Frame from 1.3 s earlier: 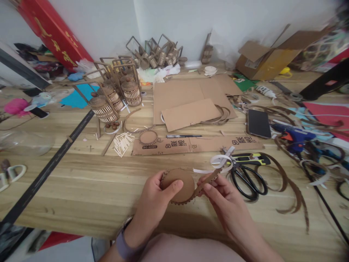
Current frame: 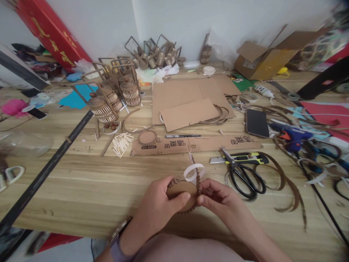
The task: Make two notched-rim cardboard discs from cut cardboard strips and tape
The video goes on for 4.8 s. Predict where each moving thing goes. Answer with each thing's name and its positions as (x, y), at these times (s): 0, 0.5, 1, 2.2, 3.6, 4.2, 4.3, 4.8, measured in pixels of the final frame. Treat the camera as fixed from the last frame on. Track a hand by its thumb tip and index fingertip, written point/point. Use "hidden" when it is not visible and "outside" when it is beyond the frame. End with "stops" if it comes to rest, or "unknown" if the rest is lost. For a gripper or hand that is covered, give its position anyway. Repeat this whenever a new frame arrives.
large cardboard disc: (182, 196) (182, 205) (184, 208) (188, 208) (193, 213) (190, 216) stops
notched cardboard strip: (198, 193) (198, 199) (200, 207) (200, 206) (205, 197) (204, 200) (204, 199) (205, 205)
white tape backing strip: (193, 171) (191, 182) (212, 161) (189, 179) (173, 185) (185, 180) (185, 178) (186, 182)
left hand: (187, 194)/(183, 196) (185, 203)/(178, 204) (186, 212)/(178, 211) (188, 213)/(186, 210) (169, 168)/(176, 171) (188, 188)/(203, 192) (187, 187)/(203, 193) (188, 190)/(202, 193)
right hand: (195, 196)/(199, 197) (200, 178)/(196, 172) (222, 150)/(222, 150) (193, 193)/(194, 196) (201, 201)/(198, 197) (195, 195)/(192, 187) (197, 193)/(192, 185) (199, 193)/(192, 192)

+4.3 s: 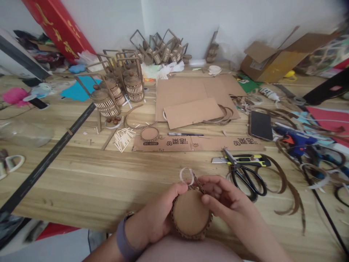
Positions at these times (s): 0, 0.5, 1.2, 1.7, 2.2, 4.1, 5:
large cardboard disc: (191, 213) (190, 213) (190, 218) (196, 192) (184, 188) (184, 185) (188, 191)
notched cardboard strip: (206, 198) (207, 204) (210, 215) (202, 213) (192, 190) (194, 188) (199, 192)
white tape backing strip: (187, 176) (188, 180) (187, 178) (204, 166) (200, 173) (204, 175) (206, 180)
black scissors: (243, 175) (243, 175) (243, 175) (243, 175) (243, 175) hidden (232, 214)
left hand: (189, 185)/(205, 191) (191, 187)/(204, 192) (191, 192)/(205, 194) (180, 170)/(189, 173) (204, 205)/(185, 165) (193, 196)/(186, 163) (203, 211)/(194, 170)
right hand: (199, 192)/(194, 184) (201, 191)/(194, 190) (204, 197)/(193, 197) (211, 191)/(212, 183) (196, 212)/(194, 194) unknown

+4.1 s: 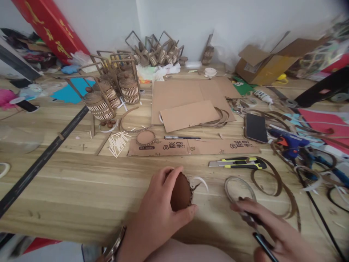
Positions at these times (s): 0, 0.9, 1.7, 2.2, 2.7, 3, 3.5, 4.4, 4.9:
large cardboard disc: (181, 193) (185, 199) (187, 205) (188, 205) (188, 206) (190, 205) (188, 197) (190, 197) (193, 206)
notched cardboard strip: (191, 195) (197, 201) (199, 207) (200, 207) (201, 209) (202, 208) (199, 201) (208, 204) (213, 210)
white tape backing strip: (201, 182) (203, 187) (207, 192) (207, 192) (215, 212) hidden hidden hidden hidden
black scissors: hidden (229, 223) (226, 223) (226, 223) (242, 184) (246, 185) stops
left hand: (190, 205)/(183, 169) (201, 221)/(191, 176) (211, 231)/(198, 183) (210, 227)/(198, 182) (199, 231)/(199, 181) (197, 225)/(198, 180) (200, 216)/(193, 175) (208, 232)/(182, 169) (166, 177)/(178, 173)

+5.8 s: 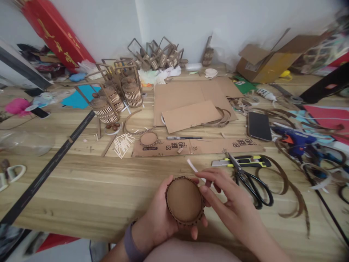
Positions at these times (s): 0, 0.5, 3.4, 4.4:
large cardboard disc: (184, 200) (189, 214) (193, 197) (193, 194)
notched cardboard strip: (202, 207) (210, 219) (206, 202) (203, 198)
white tape backing strip: (193, 167) (182, 177) hidden hidden
left hand: (175, 173)/(201, 182) (182, 182)/(214, 218) (169, 176)/(169, 165) (192, 204)/(196, 179)
right hand: (201, 184)/(193, 177) (190, 178)/(186, 188) (198, 200)/(192, 170) (246, 190)/(241, 175)

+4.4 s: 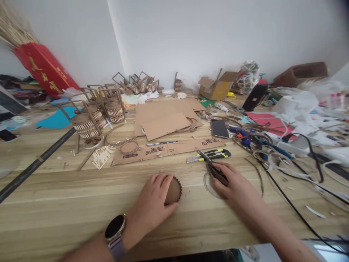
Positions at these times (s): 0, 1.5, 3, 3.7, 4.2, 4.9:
large cardboard disc: (171, 190) (164, 182) (154, 181) (159, 180) stops
notched cardboard strip: (181, 191) (175, 183) (164, 180) (157, 189) (148, 182) (148, 182)
black scissors: (214, 169) (217, 152) (232, 162) stops
small notched-rim cardboard disc: (129, 147) (129, 147) (174, 174) (165, 175) (164, 177) (164, 177)
left hand: (172, 202)/(174, 176) (154, 173)/(152, 163) (158, 193)/(156, 171) (164, 195)/(159, 157) (142, 167)/(142, 157) (137, 159)/(145, 151)
right hand: (214, 176)/(210, 166) (216, 157)/(212, 156) (175, 183)/(175, 168) (165, 188)/(162, 164) (186, 155)/(183, 145) (206, 143)/(205, 138)

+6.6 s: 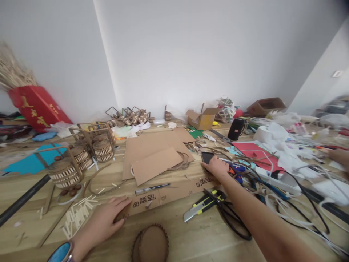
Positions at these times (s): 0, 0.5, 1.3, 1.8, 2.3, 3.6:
long printed cardboard strip: (170, 194) (170, 194) (155, 185) (147, 157) (160, 157) (154, 144)
small rectangular cardboard sheet: (157, 165) (157, 165) (157, 165) (157, 165) (157, 165) (154, 148)
black smartphone: (209, 160) (207, 161) (202, 163) stops
left hand: (118, 218)/(131, 200) (118, 217)/(132, 200) (94, 210)/(113, 196) (98, 192)/(102, 177) (130, 215)/(136, 204) (130, 188)/(133, 185)

